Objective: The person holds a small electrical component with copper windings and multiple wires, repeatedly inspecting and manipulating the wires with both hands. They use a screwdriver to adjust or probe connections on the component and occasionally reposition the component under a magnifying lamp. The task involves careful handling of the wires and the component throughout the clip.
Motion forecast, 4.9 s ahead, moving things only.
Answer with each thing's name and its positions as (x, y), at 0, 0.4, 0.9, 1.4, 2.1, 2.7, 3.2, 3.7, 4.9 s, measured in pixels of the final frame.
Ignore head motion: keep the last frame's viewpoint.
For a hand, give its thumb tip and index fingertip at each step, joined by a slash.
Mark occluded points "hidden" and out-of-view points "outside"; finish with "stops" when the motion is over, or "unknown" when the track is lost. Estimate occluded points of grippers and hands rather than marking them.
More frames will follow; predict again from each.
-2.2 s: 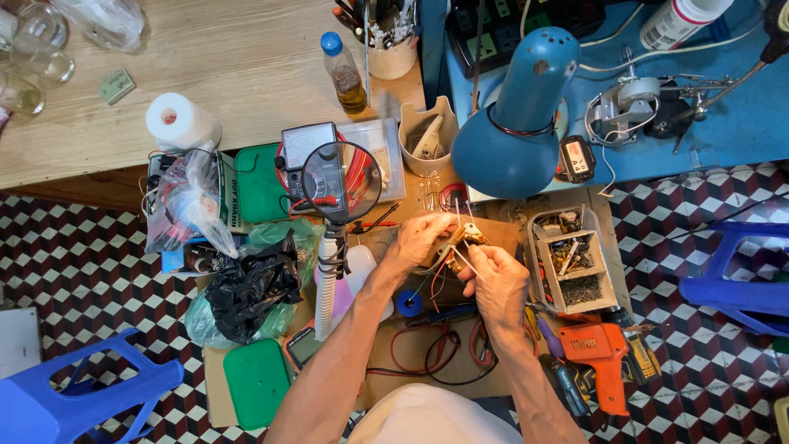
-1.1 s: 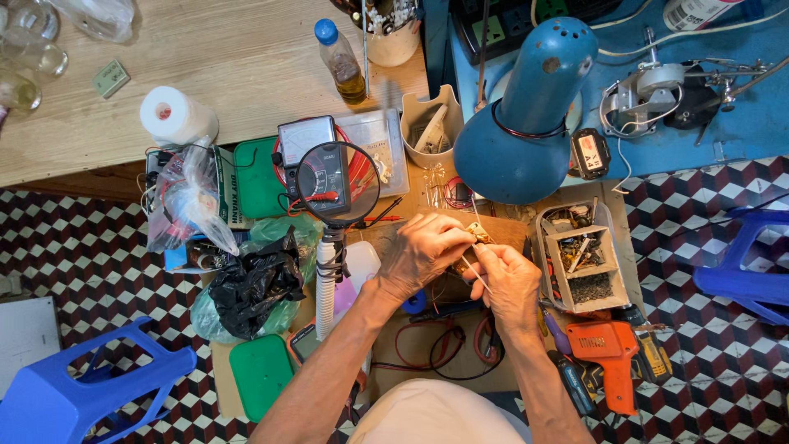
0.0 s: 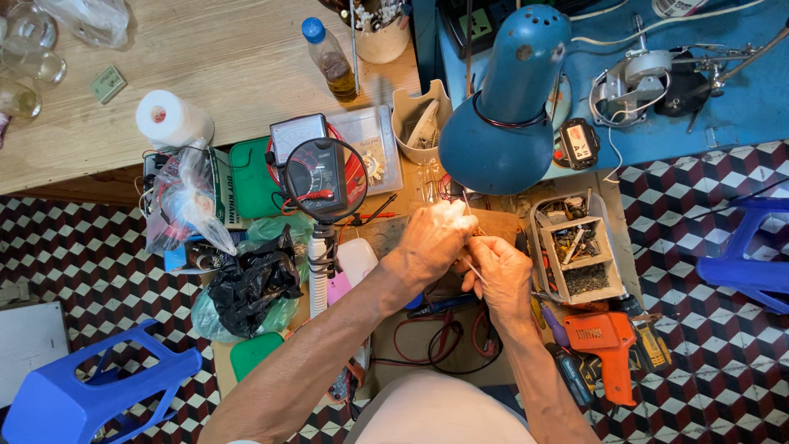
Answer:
left hand: (464, 242)/(463, 233) (455, 234)/(463, 230) (458, 257)/(463, 232) (461, 235)/(463, 232) (461, 234)/(453, 233) (463, 234)/(454, 232) (460, 234)/(452, 231) (458, 237)/(457, 233) (453, 204)/(457, 195)

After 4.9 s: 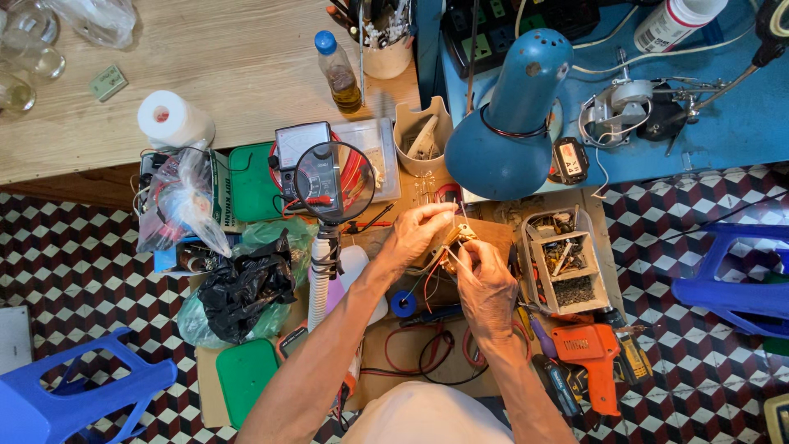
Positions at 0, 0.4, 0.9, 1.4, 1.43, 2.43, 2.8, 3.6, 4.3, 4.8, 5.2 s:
left hand: (452, 215)/(455, 207) (446, 239)/(447, 233) (452, 246)/(460, 234) (452, 249)/(457, 238) (452, 249)/(457, 238) (453, 241)/(456, 234) stops

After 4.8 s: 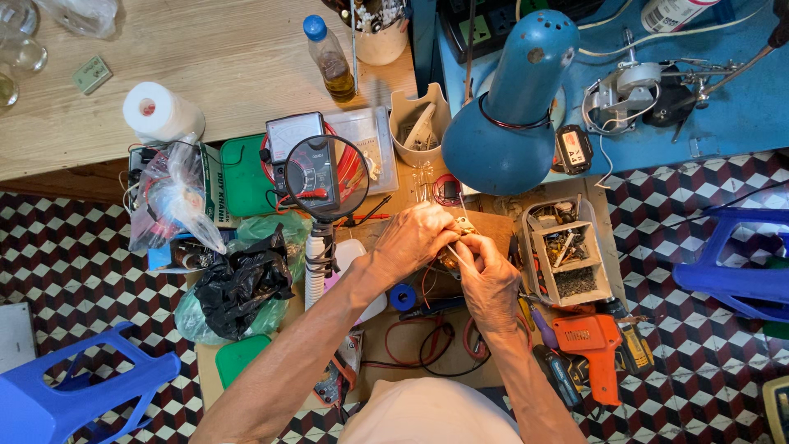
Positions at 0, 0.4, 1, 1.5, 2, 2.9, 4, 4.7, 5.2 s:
small motor stator with copper windings and wires: (454, 243) (455, 242) (459, 247) (462, 270) (478, 248) (478, 237) stops
left hand: (455, 234)/(450, 230) (451, 234)/(452, 230) (415, 265)/(416, 272) (462, 292)/(456, 279) (469, 255)/(458, 240) (463, 214)/(474, 206) (477, 253)/(468, 241) (477, 243)/(471, 243) (488, 249)/(482, 238)
right hand: (458, 246)/(465, 241) (459, 245)/(465, 238) (513, 229)/(513, 223) (486, 241)/(479, 241) (499, 226)/(483, 229) (475, 270)/(468, 251) (523, 239)/(514, 239) (510, 221)/(502, 211) (512, 234)/(504, 227)

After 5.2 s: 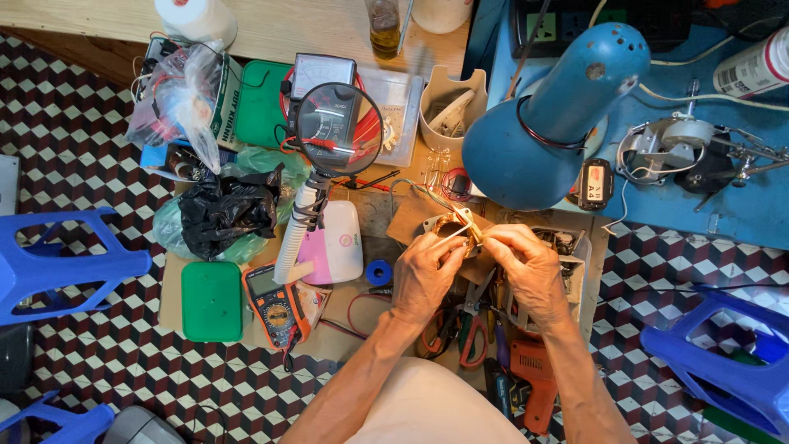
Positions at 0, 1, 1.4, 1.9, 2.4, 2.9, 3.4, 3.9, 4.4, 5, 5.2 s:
right hand: (490, 243)/(486, 235) (478, 238)/(485, 238) (477, 239)/(484, 238) (478, 237)/(483, 234) (476, 238)/(480, 234) (489, 243)/(490, 234) (485, 243)/(489, 232) (495, 247)/(493, 231) (496, 248)/(502, 223) (497, 243)/(498, 216) (494, 249)/(498, 229)

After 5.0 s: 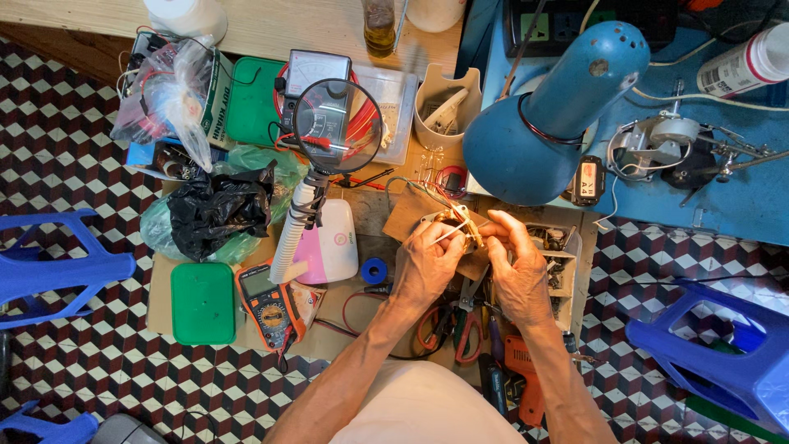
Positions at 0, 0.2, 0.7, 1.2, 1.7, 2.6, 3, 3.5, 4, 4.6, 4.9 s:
left hand: (460, 237)/(456, 236) (459, 236)/(457, 238) (461, 236)/(458, 237) (459, 238)/(455, 237) (450, 237)/(447, 232) (470, 266)/(422, 213) (463, 224)/(458, 215) (461, 222)/(465, 217) (464, 219)/(463, 219) (468, 229)/(472, 214) (467, 227)/(466, 218)
right hand: (490, 239)/(492, 212) (488, 244)/(491, 225) (469, 242)/(473, 232) (477, 240)/(479, 232) (471, 239)/(474, 231) (482, 219)/(484, 220) (478, 222)/(481, 220) (481, 223)/(475, 225) (477, 231)/(477, 234) (486, 229)/(483, 225) (466, 238)/(475, 225)

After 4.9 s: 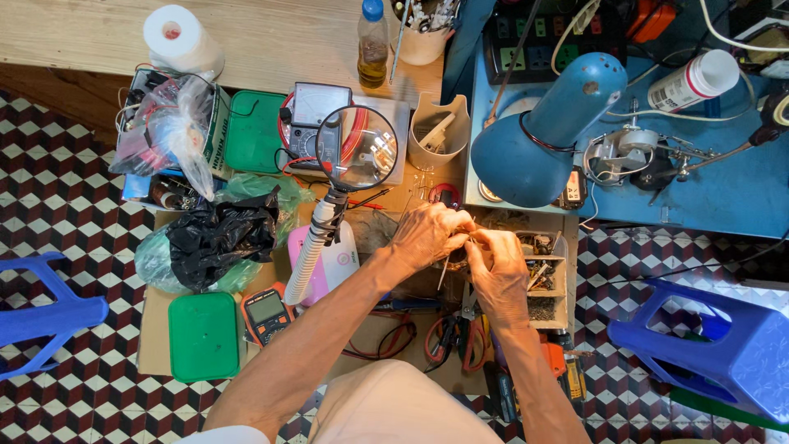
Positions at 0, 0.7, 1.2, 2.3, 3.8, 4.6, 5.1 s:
left hand: (469, 236)/(467, 228) (467, 231)/(463, 229) (465, 233)/(463, 230) (452, 267)/(451, 226) (463, 236)/(460, 234) (463, 241)/(459, 237) (464, 238)/(466, 228)
right hand: (471, 245)/(477, 233) (475, 237)/(473, 237) (484, 224)/(485, 222) (468, 243)/(474, 239) (469, 243)/(469, 241) (478, 226)/(480, 222) (476, 230)/(476, 226)

